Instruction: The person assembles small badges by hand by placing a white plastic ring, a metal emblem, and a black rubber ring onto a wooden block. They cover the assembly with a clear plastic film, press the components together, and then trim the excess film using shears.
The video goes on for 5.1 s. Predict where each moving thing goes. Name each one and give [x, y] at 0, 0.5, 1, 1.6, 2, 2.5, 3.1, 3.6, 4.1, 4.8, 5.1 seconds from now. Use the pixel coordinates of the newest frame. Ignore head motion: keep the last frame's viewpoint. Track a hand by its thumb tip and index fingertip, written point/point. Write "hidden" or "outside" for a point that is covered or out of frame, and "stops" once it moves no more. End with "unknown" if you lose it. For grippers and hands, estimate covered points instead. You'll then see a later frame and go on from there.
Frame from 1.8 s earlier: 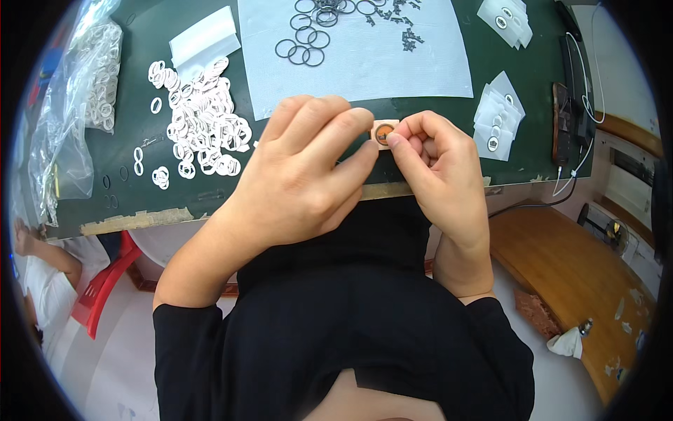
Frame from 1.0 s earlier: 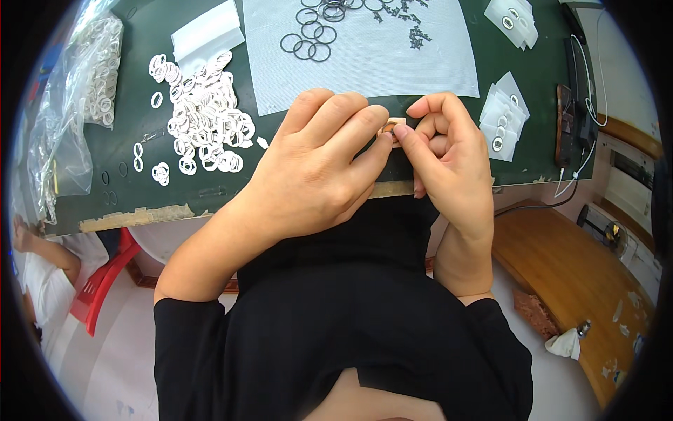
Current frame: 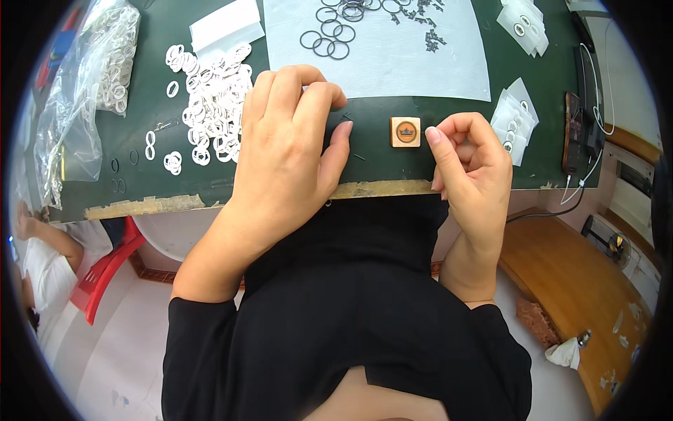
tiny thin metal strip: [346, 117] [368, 133] [388, 154] [408, 137] [406, 136] hidden hidden hidden hidden hidden hidden
white plastic ring: hidden hidden hidden hidden hidden hidden [251, 149] [390, 196] [400, 194] [410, 132] [410, 133]
left hand: [334, 126]/[332, 110] [343, 134]/[346, 124] [359, 152]/[367, 144] [373, 166]/[397, 146] [369, 162]/[397, 141] [387, 167]/[406, 138] [260, 157]/[249, 155] [380, 204]/[405, 134] [383, 195]/[424, 136] [373, 170]/[395, 144] [373, 169]/[398, 144]
right hand: [430, 130]/[435, 138] [397, 155]/[406, 146] [393, 157]/[401, 151] [414, 141]/[424, 138] [412, 140]/[421, 135] [437, 143]/[447, 127] [439, 138]/[447, 137] [405, 197]/[410, 183] [409, 193]/[415, 186] [420, 132]/[427, 131] [420, 131]/[427, 130]

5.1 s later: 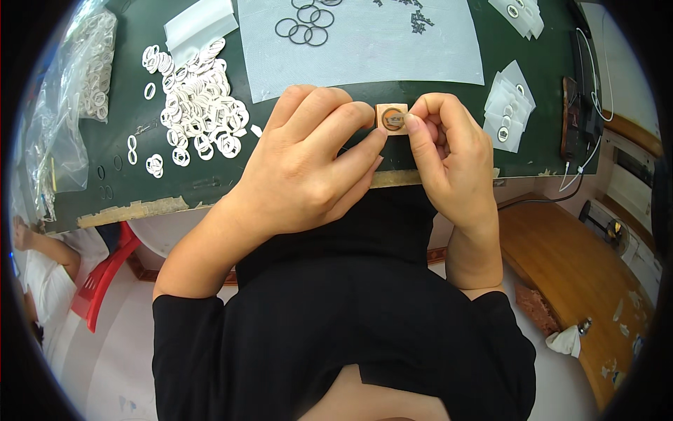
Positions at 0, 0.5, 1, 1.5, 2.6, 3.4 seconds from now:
clear plastic film with backing: [203, 35] [203, 35] [203, 35] [203, 35] [204, 37] [359, 188]
left hand: [359, 160]/[383, 133] [359, 160]/[383, 133] [357, 155]/[383, 130] [355, 153]/[392, 124] [213, 38]/outside [377, 136]/[352, 156]
right hand: [408, 118]/[416, 116] [410, 115]/[418, 116] [404, 119]/[411, 121] [402, 118]/[413, 115] [423, 110]/[427, 90] [377, 154]/[378, 120]

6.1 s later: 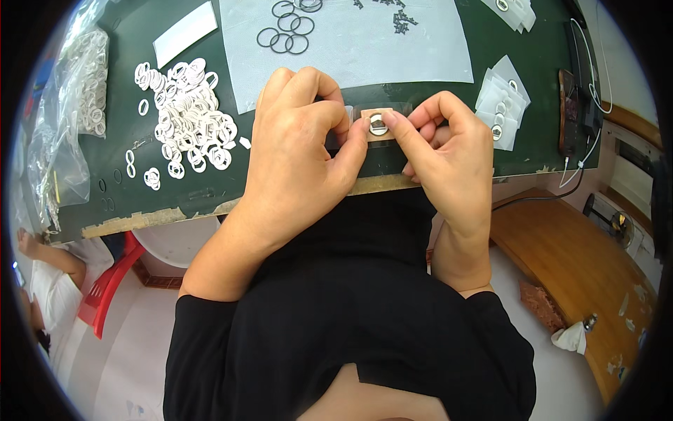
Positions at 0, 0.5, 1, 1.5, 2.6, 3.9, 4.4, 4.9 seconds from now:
dark crown emblem: [379, 124] [392, 143] [407, 165] [497, 137] stops
black rubber ring: [379, 124] [392, 143] [407, 165] [497, 137] stops
white plastic ring: [379, 124] [379, 124] [406, 164] [496, 137] stops
clear plastic film with backing: [379, 126] [380, 125] [403, 159] [494, 136] stops
left hand: [357, 123]/[335, 135] [358, 120]/[336, 131] [381, 164]/[363, 168] [367, 146]/[360, 118] outside [337, 125]/[342, 135] [357, 130]/[367, 142] [359, 135]/[363, 127]
right hand: [388, 120]/[412, 128] [380, 118]/[416, 128] [437, 146]/[434, 143] [504, 137]/[522, 118] [395, 123]/[405, 126] [389, 124]/[404, 119] [390, 155]/[390, 144] [401, 137]/[398, 135]

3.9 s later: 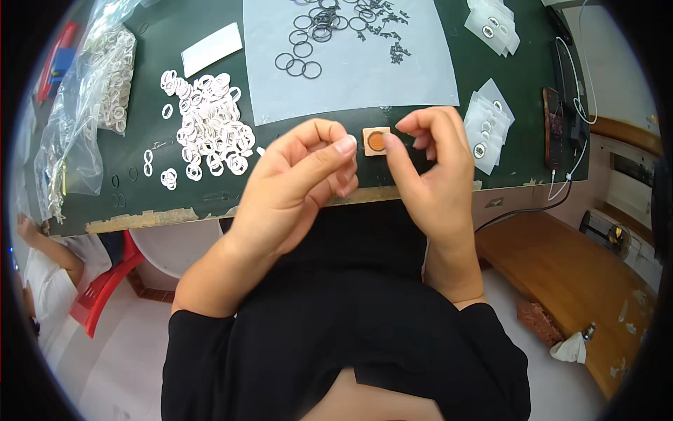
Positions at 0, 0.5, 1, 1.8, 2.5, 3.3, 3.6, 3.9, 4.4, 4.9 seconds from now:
dark crown emblem: hidden [379, 155] [384, 151] [382, 144] [381, 143] stops
tiny thin metal strip: hidden hidden hidden hidden [322, 133] [342, 145] [351, 147] [390, 144] [385, 159] [388, 164]
left hand: [343, 139]/[347, 148] [360, 143]/[367, 154] [362, 147]/[364, 141] [353, 166]/[375, 145] [300, 142]/[301, 128] [323, 145]/[320, 134] [328, 150]/[328, 134] [340, 167]/[354, 150] [358, 170]/[372, 150] [364, 166]/[363, 161]
right hand: [386, 142]/[400, 138] [386, 165]/[386, 157] [396, 151]/[394, 150] [387, 141]/[396, 141] [387, 134]/[397, 127] [353, 153]/[363, 141] [359, 152]/[367, 147] [400, 146]/[402, 148] [394, 161]/[399, 158] [389, 174]/[394, 163]

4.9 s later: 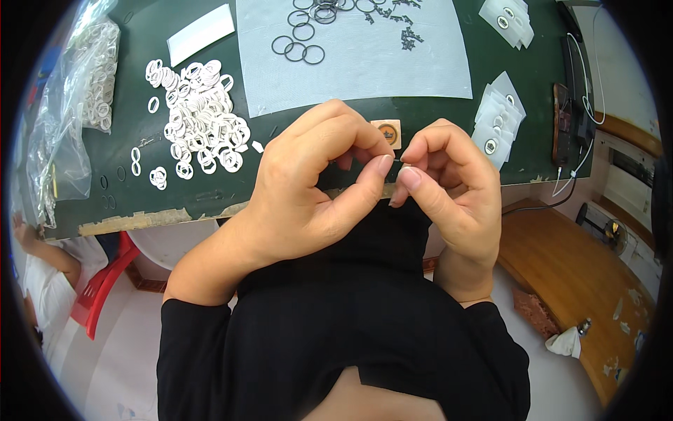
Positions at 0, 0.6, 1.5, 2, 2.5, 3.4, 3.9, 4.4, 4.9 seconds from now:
tiny thin metal strip: [399, 161] [399, 148] [384, 140] hidden hidden hidden hidden hidden hidden
white plastic ring: hidden hidden hidden [232, 162] [268, 186] [400, 150] [387, 136] stops
left hand: [372, 162]/[372, 158] [354, 159]/[367, 142] [348, 171]/[377, 145] [255, 163]/[242, 148] [265, 185]/[257, 189] [360, 166]/[378, 111] [352, 169]/[369, 145] [355, 168]/[382, 140] [337, 146]/[357, 108]
right hand: [400, 172]/[405, 160] [405, 149]/[410, 157] [392, 139]/[403, 143] [439, 133]/[444, 136] [424, 150]/[429, 155] [410, 149]/[411, 157] [398, 131]/[403, 138] [393, 136]/[404, 135] [401, 128]/[409, 111]

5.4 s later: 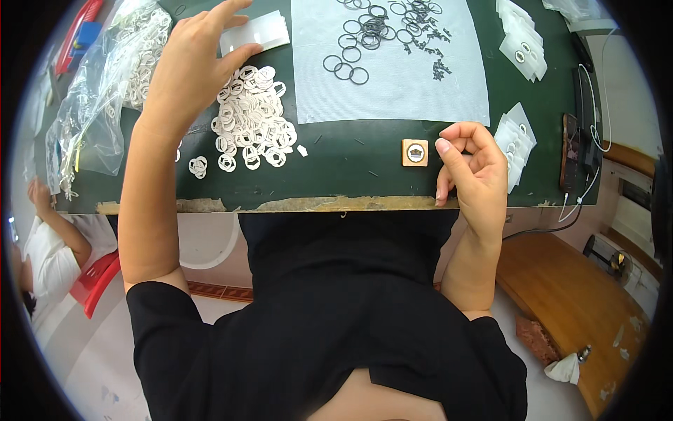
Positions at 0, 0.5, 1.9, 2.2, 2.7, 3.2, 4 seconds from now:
clear plastic film with backing: [256, 32] [382, 168] [454, 208] [408, 162] [437, 196] [418, 158] [413, 154]
left hand: [250, 44]/outside [390, 170]/[385, 142] [424, 180]/[417, 164] [371, 147]/[356, 111] [422, 212]/[384, 196] [400, 154]/[381, 159] [392, 149]/[374, 156]
right hand: [441, 141]/[443, 135] [411, 157]/[421, 120] [431, 176]/[440, 164] [495, 182]/[481, 185] [483, 204]/[474, 209] [441, 159]/[450, 165] unknown

